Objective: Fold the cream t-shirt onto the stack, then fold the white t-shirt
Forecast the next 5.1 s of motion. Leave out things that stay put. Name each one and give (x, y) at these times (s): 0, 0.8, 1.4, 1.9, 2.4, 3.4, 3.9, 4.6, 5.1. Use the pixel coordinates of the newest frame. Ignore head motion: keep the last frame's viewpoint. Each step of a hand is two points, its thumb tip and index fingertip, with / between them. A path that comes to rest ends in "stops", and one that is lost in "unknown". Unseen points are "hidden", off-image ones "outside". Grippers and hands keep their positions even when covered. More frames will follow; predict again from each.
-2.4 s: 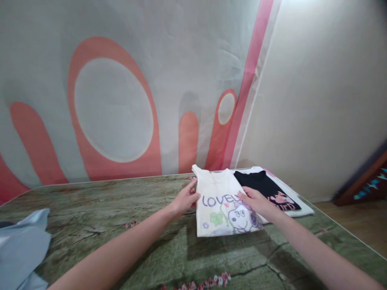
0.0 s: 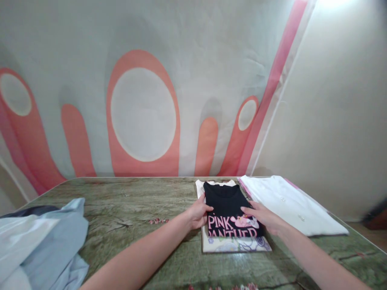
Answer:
cream t-shirt with LOVELY print: (233, 244) (233, 244) (233, 244) (234, 246) (242, 246) (345, 226) hidden hidden hidden
black Pink Panther t-shirt: (229, 209) (226, 211) (223, 206) (227, 211) (231, 211) (321, 198) hidden hidden hidden
left hand: (217, 209)/(213, 190) (209, 209)/(200, 188) (236, 254)/(235, 224) (202, 193)/(197, 186) (211, 191)/(205, 188) (265, 186)/(257, 174) (238, 218)/(242, 209) (135, 247)/(145, 232) (55, 241)/(50, 226)
right hand: (240, 207)/(238, 205) (239, 201)/(241, 191) (244, 242)/(237, 219) (269, 230)/(266, 225) (247, 226)/(247, 228) (324, 209)/(327, 208) (323, 212)/(330, 214) (188, 226)/(190, 213) (185, 227)/(184, 216)

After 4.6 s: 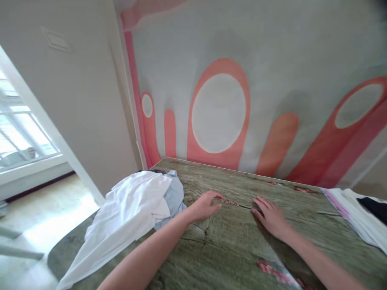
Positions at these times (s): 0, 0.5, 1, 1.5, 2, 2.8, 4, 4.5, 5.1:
light blue garment: (174, 197) (174, 197) (175, 202) (180, 190) (188, 186) (204, 184) (162, 189) stops
plain white t-shirt: (124, 216) (124, 216) (124, 216) (124, 216) (124, 216) (150, 208) (168, 183) (224, 206) (243, 191)
left hand: (220, 206)/(225, 199) (173, 186)/(170, 178) (173, 178)/(172, 176) (174, 165)/(170, 164) (179, 160)/(176, 160) (195, 190)/(195, 167) (165, 151)/(162, 147) (232, 213)/(223, 179) (212, 180)/(216, 181)
right hand: (255, 210)/(255, 201) (251, 209)/(249, 201) (251, 208)/(249, 199) (251, 207)/(250, 199) (252, 208)/(249, 200) (210, 180)/(210, 176) (182, 196)/(184, 176) (269, 164)/(266, 162) (308, 159)/(309, 162)

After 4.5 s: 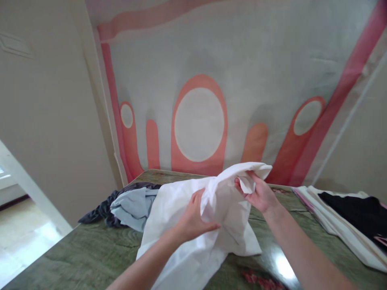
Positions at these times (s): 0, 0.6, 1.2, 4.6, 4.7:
plain white t-shirt: (203, 222) (215, 203) (219, 210) (251, 226) (250, 224)
left hand: (216, 226)/(205, 190) (195, 192)/(199, 193) outside/(254, 224) (251, 209)/(251, 204) (249, 203)/(246, 203)
right hand: (247, 172)/(243, 170) (276, 165)/(278, 167) (279, 166)/(283, 171) (287, 168)/(275, 169) (291, 166)/(278, 171)

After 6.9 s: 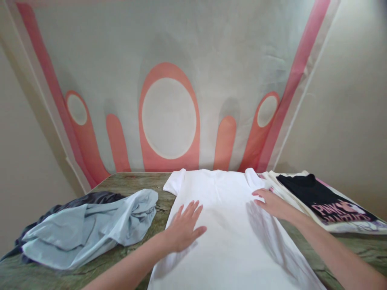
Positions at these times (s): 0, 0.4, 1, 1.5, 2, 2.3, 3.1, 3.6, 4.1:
plain white t-shirt: (225, 230) (225, 230) (221, 223) (219, 221) (216, 222) (216, 222) (216, 218) (213, 220) (211, 222)
left hand: (205, 229)/(204, 208) (195, 200)/(190, 190) (197, 202)/(196, 192) (197, 202)/(196, 192) (197, 202)/(196, 191) (198, 202)/(197, 191) (171, 190)/(167, 181) (173, 183)/(172, 180) (166, 180)/(167, 178)
right hand: (254, 202)/(250, 198) (248, 199)/(246, 192) (251, 178)/(255, 179) (254, 177)/(256, 179) (229, 190)/(229, 181) (244, 198)/(244, 189) (203, 189)/(206, 182) (203, 184)/(208, 178) (203, 184)/(207, 178)

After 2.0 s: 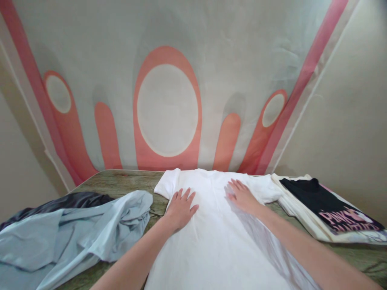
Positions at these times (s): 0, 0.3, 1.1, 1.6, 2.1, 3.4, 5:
plain white t-shirt: (218, 230) (218, 230) (219, 225) (216, 229) (214, 230) (219, 221) (217, 235)
left hand: (197, 206)/(196, 194) (198, 206)/(196, 193) (167, 191)/(162, 181) (169, 183)/(169, 180) (162, 179)/(163, 177) (148, 197)/(147, 194) (147, 188)/(147, 188)
right hand: (231, 194)/(231, 183) (246, 202)/(246, 192) (202, 191)/(206, 183) (203, 185)/(207, 179) (203, 186)/(207, 179) (178, 222)/(172, 221) (261, 184)/(261, 182)

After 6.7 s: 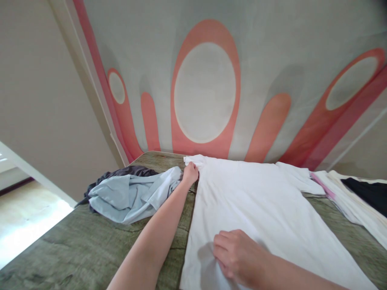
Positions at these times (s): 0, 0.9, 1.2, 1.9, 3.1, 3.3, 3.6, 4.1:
plain white t-shirt: (254, 216) (247, 217) (249, 216) (245, 217) (249, 220) (249, 221) (250, 220) (255, 221)
left hand: (196, 168)/(196, 169) (198, 168)/(197, 168) (202, 171)/(198, 167) (199, 173)/(198, 162) (200, 171)/(199, 164) (202, 174)/(198, 167) stops
right hand: (221, 256)/(223, 263) (274, 234)/(268, 232) (275, 230)/(270, 230) (298, 214)/(297, 215) (316, 212)/(317, 213) (320, 220)/(327, 226) (324, 221)/(331, 230) (332, 222)/(335, 229)

